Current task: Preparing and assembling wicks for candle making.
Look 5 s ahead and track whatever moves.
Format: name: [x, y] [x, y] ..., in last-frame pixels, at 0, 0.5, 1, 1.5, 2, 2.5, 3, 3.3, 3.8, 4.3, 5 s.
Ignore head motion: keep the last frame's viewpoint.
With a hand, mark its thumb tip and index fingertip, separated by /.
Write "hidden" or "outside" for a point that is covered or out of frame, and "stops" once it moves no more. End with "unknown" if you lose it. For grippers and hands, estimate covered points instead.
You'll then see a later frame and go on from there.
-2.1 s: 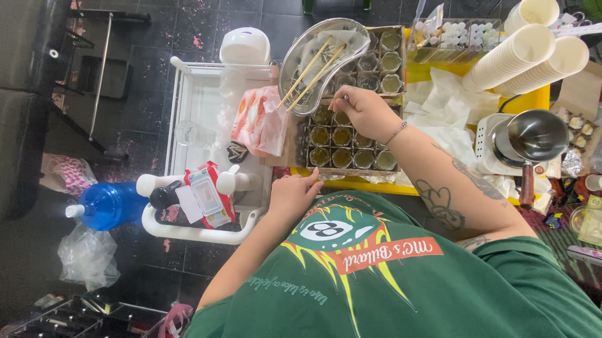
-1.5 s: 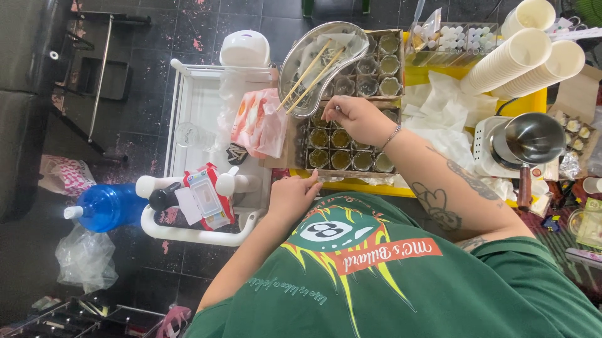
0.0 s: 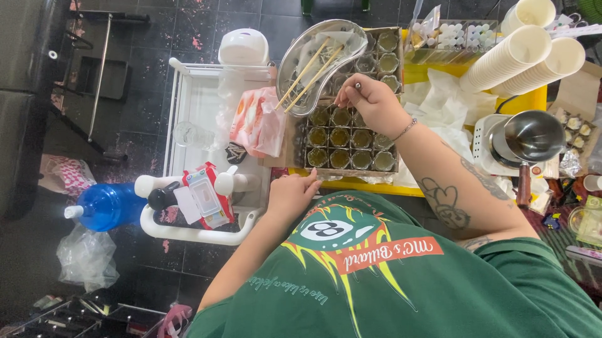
long thin metal stirring spoon: [342, 98] [351, 98] [355, 94] [359, 96] [353, 134] [380, 116] [357, 116] [357, 116] [359, 114] [380, 110] [377, 112]
left hand: [317, 183]/[317, 172] [317, 183]/[317, 172] [318, 183]/[318, 171] [319, 184]/[318, 171] [318, 185]/[319, 173] [318, 187]/[318, 173] [316, 187]/[317, 179] stops
right hand: [348, 90]/[344, 96] [372, 76]/[364, 80] [374, 78]/[370, 81] [381, 77]/[375, 81] [353, 132]/[349, 131] [398, 106]/[391, 107] [358, 116]/[357, 116] [356, 117]/[353, 119] [359, 114]/[356, 115] [403, 98]/[395, 100] [396, 105]/[391, 103]

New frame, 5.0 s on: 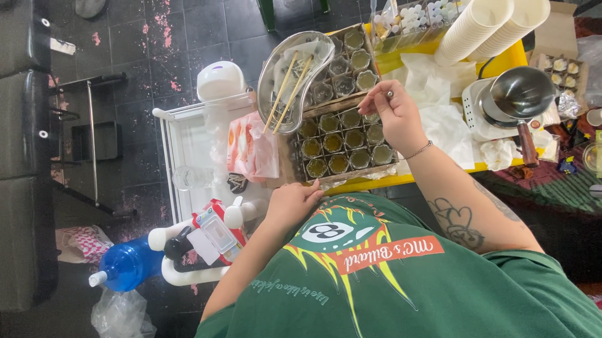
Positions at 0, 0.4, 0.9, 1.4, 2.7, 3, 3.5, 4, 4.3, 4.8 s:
steel saucepan with wooden handle: [519, 95] [519, 95] [519, 95] [519, 95] [519, 95] [519, 95] [519, 95] [525, 117] [499, 112] [423, 106]
long thin metal stirring spoon: [360, 107] [365, 115] [377, 101] [466, 91] [527, 117] [527, 118] [524, 128] [523, 130] [500, 127] [436, 124]
left hand: [320, 192]/[319, 188] [320, 193]/[319, 184] [318, 191]/[317, 187] [324, 197]/[316, 185] [394, 202]/[386, 177] [403, 199]/[392, 182] [516, 186]/[502, 185] [529, 173]/[518, 175] [505, 173]/[500, 174] [446, 153]/[443, 152]
right hand: [377, 95]/[372, 95] [381, 104]/[378, 102] [408, 83]/[402, 82] [568, 79]/[538, 82] [572, 141]/[573, 138] [572, 142]/[580, 138] [565, 149]/[575, 147] [569, 152]/[573, 151] [541, 152]/[546, 148] [460, 143]/[461, 134]

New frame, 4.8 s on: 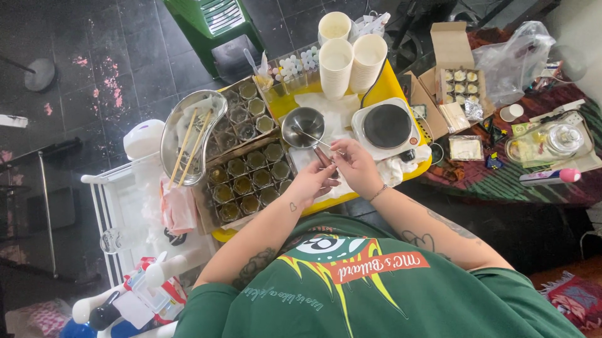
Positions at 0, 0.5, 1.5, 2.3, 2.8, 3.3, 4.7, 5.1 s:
steel saucepan with wooden handle: [304, 129] [300, 128] [306, 128] [327, 137] [322, 134] stops
long thin metal stirring spoon: [318, 142] [313, 143] [316, 141] [338, 150] [328, 149] stops
pair of wooden chopsticks: [190, 147] [190, 147] [190, 147] [190, 147] [190, 147] [202, 137] [179, 142] [183, 144]
left hand: [333, 166]/[335, 165] [324, 167]/[327, 165] [339, 173]/[338, 171] [359, 183]/[354, 180] [287, 180]/[288, 175] [204, 160]/[190, 153] [181, 171]/[173, 151] [191, 170]/[177, 150]
right hand: [336, 156]/[334, 148] [328, 160]/[329, 145] [339, 165]/[341, 151] [358, 175]/[359, 162] [369, 157]/[375, 146] [323, 182]/[325, 175] [293, 187]/[294, 180] [290, 188]/[291, 181]

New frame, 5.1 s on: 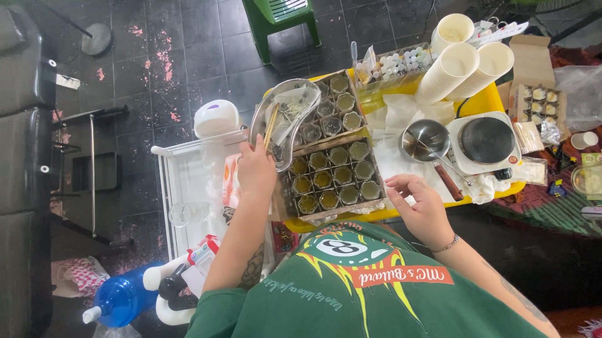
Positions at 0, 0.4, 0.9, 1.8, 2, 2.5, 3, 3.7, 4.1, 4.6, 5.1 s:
pair of wooden chopsticks: [269, 131] [273, 113] hidden hidden hidden hidden [258, 145] stops
short candle wick with metal tab: hidden hidden hidden hidden hidden [302, 140] [366, 168] [370, 178] [372, 183] [381, 183] [380, 194]
left hand: [270, 159]/[258, 136] [278, 130]/[277, 125] [286, 119]/[284, 118] [281, 121]/[278, 125] [279, 121]/[277, 123] [309, 131]/[306, 134] [357, 176]/[354, 174] [366, 184]/[358, 168] [373, 188]/[366, 176] [372, 193]/[370, 189] [375, 195]/[378, 200]
right hand: [391, 193]/[390, 186] [399, 193]/[397, 185] [415, 187]/[410, 180] [416, 189]/[412, 181] [418, 189]/[413, 182] [410, 178]/[405, 168] [378, 175]/[376, 161] [385, 183]/[385, 176] [389, 181]/[388, 177] [397, 197]/[386, 171] [392, 198]/[390, 195]

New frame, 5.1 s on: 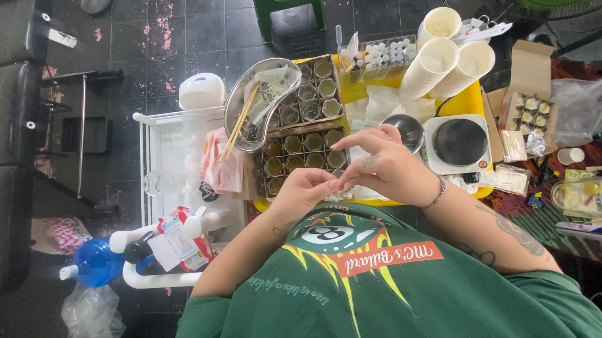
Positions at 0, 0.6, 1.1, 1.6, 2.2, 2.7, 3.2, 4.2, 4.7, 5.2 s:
short candle wick with metal tab: [340, 182] [342, 176] [336, 168] [320, 148] [315, 67] [322, 66] hidden hidden hidden hidden
left hand: [337, 183]/[341, 189] [333, 178]/[339, 182] [325, 172]/[332, 178] [305, 164]/[324, 177] [283, 183]/[297, 183] [268, 181]/[281, 178] [269, 180]/[282, 178] [269, 182]/[281, 178] [272, 186]/[283, 182] [266, 189]/[279, 185]
right hand: [348, 187]/[346, 184] [354, 175]/[352, 172] [350, 170]/[343, 160] [332, 149]/[332, 145] [316, 61]/[321, 63] [321, 63]/[325, 65] [322, 66]/[325, 67] [318, 59]/[321, 59] [266, 99]/[267, 97] [269, 107]/[279, 97]

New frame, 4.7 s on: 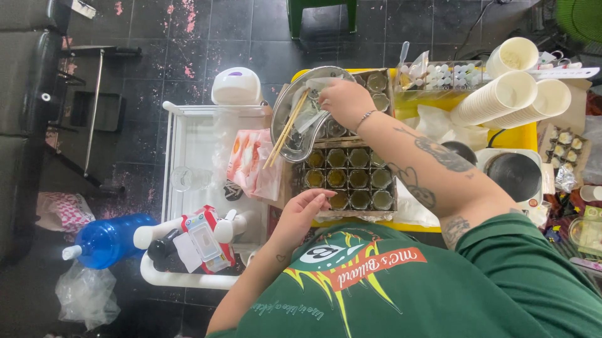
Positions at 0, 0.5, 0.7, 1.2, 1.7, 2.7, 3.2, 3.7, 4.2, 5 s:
short candle wick with metal tab: hidden hidden hidden hidden hidden [314, 100] [334, 114] [301, 141] hidden hidden
left hand: [322, 198]/[333, 195] [316, 201]/[328, 198] [316, 201]/[328, 198] [317, 199]/[329, 196] [316, 202]/[328, 199] [315, 198]/[326, 194] [320, 175]/[328, 169] [319, 194]/[328, 190] [312, 201]/[320, 195] [312, 200]/[320, 195]
right hand: [322, 108]/[322, 106] [317, 115]/[328, 106] [317, 114]/[323, 108] [320, 113]/[324, 111] [316, 112]/[319, 111] [318, 106]/[323, 106] [340, 122]/[340, 115] [303, 141]/[309, 137] [324, 110]/[323, 104] [318, 112]/[317, 110]

